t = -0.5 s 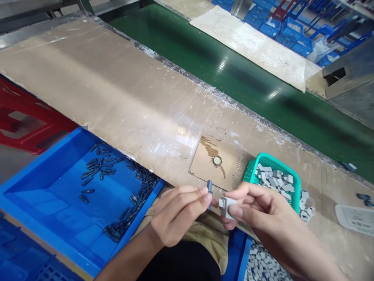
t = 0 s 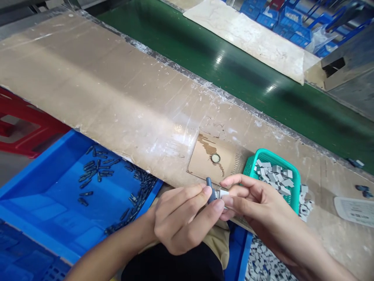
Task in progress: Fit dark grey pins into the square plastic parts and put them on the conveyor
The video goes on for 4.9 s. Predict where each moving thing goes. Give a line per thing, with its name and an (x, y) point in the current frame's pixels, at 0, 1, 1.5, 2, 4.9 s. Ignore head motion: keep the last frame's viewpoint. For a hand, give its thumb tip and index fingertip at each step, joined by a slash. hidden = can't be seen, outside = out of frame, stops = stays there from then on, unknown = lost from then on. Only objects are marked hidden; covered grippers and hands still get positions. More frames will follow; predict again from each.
square light grey plastic part: (223, 196) (339, 115) (339, 115) (339, 115) hidden
dark grey pin: (211, 190) (340, 115) (340, 115) (340, 115) hidden
square light grey plastic part: hidden hidden (264, 165) (266, 161) (307, 120)
dark grey pin: hidden hidden hidden (114, 212) (302, 121)

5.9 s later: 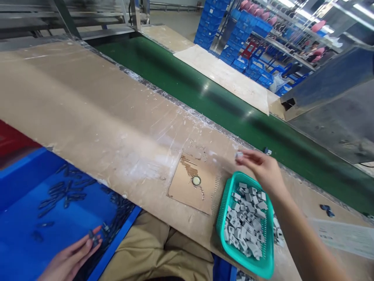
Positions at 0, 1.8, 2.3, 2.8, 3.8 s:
square light grey plastic part: (239, 156) (256, 140) (275, 164) stops
dark grey pin: hidden (254, 138) (274, 162) stops
right hand: (239, 157)/(239, 153) (256, 140)/(258, 138) (240, 198)/(234, 190) (238, 200)/(233, 196) (226, 195)/(224, 187)

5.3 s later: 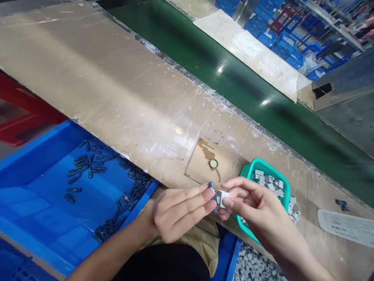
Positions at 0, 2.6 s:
square light grey plastic part: (223, 199) (367, 140)
dark grey pin: (213, 194) outside
left hand: (203, 212)/(213, 203) (324, 202)/(313, 178)
right hand: (223, 199)/(221, 189) (331, 197)/(328, 192)

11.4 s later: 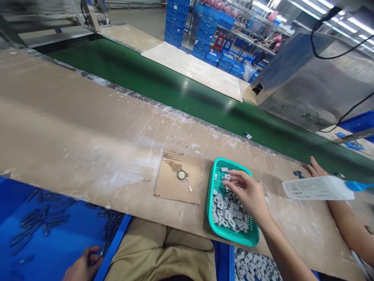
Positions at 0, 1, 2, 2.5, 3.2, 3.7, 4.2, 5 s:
square light grey plastic part: (226, 178) (156, 183) (106, 246) (231, 128) (242, 140) stops
dark grey pin: (103, 250) (122, 239) (183, 220) (209, 186) (241, 143) stops
square light grey plastic part: hidden hidden hidden hidden (221, 177) (186, 179) (172, 180) (174, 195)
dark grey pin: hidden hidden hidden hidden hidden (77, 250) (112, 242) (183, 191)
left hand: (99, 255)/(97, 252) (123, 239)/(126, 237) (173, 230)/(172, 227) unknown
right hand: (225, 182)/(225, 175) (184, 178)/(175, 183) (201, 241)/(167, 241) (234, 128)/(231, 127) (223, 178)/(223, 175) (191, 177)/(193, 177) (182, 179)/(180, 177) (184, 191)/(184, 187)

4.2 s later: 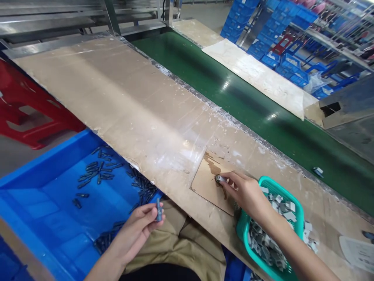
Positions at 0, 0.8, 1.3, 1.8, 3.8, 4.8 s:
square light grey plastic part: (221, 179) (239, 197) (335, 162) stops
dark grey pin: (158, 211) (222, 193) (330, 159) stops
square light grey plastic part: hidden hidden hidden (265, 194) (314, 159) (349, 180)
left hand: (163, 208)/(162, 206) (227, 198)/(225, 196) (147, 183)/(133, 176) unknown
right hand: (225, 181)/(221, 179) (237, 196)/(235, 191) (300, 169)/(301, 167) (264, 193)/(257, 187) (316, 157)/(317, 156) (238, 185)/(233, 179)

